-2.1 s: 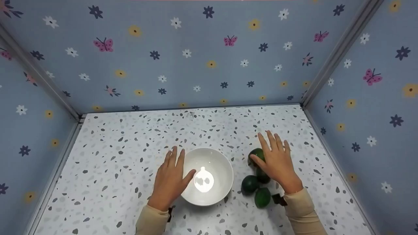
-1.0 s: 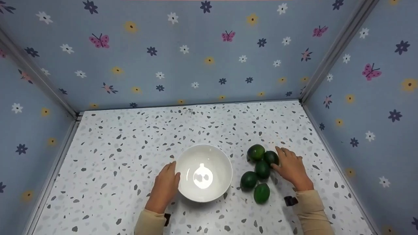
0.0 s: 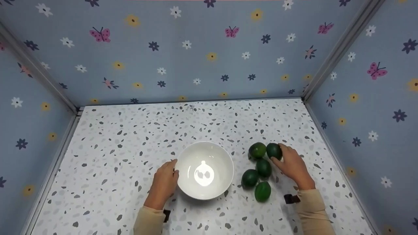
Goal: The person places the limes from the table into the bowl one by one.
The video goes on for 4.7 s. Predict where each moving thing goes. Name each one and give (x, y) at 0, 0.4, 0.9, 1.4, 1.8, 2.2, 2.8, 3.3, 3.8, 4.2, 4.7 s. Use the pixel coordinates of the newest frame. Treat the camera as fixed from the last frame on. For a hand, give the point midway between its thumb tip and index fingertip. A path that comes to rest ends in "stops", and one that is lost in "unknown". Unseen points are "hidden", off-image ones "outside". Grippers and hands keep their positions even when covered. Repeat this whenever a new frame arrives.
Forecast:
dark green lime: (274, 151) (252, 148) (214, 164) (203, 173) (206, 172) (202, 175) stops
yellowish green lime: (257, 151) (257, 151) (257, 151) (257, 151) (257, 151) (257, 151) (257, 151) (257, 150) (258, 149) (255, 147) (236, 150)
right hand: (270, 148) (248, 145) (210, 161) (201, 171) (203, 166) (220, 154) (253, 144) (251, 151) (252, 149) (250, 145) (233, 147)

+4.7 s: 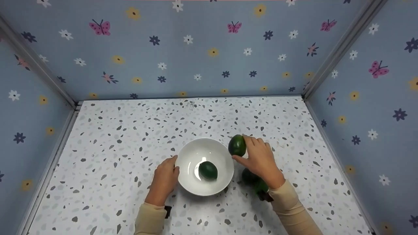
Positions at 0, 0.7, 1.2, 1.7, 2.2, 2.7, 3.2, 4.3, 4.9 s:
yellowish green lime: (237, 146) (218, 158) (217, 159) (220, 161) stops
dark green lime: (264, 165) (264, 165) (264, 165) (264, 165) (264, 165) (264, 164) (264, 163) (245, 159) (219, 179)
right hand: (233, 144) (213, 156) (218, 156) (242, 151) (260, 156) (260, 161) (260, 160) (240, 156) (214, 176)

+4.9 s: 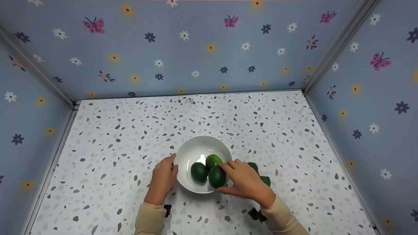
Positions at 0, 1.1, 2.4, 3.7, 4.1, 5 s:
dark green lime: (252, 168) (252, 168) (249, 171) (230, 156) (224, 159) (216, 160)
right hand: (213, 173) (238, 160) (245, 167) (226, 154) (219, 156) (244, 156)

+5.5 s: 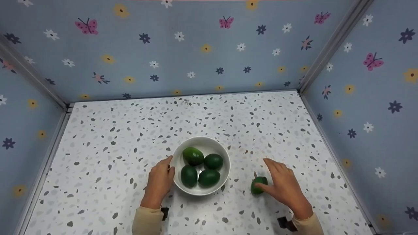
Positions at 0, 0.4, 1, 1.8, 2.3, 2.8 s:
bright green lime: (259, 185) (259, 185) (260, 185) (255, 169) (230, 149) (211, 146)
right hand: (255, 169) (256, 178) (255, 180) (250, 165) (225, 145) (206, 142)

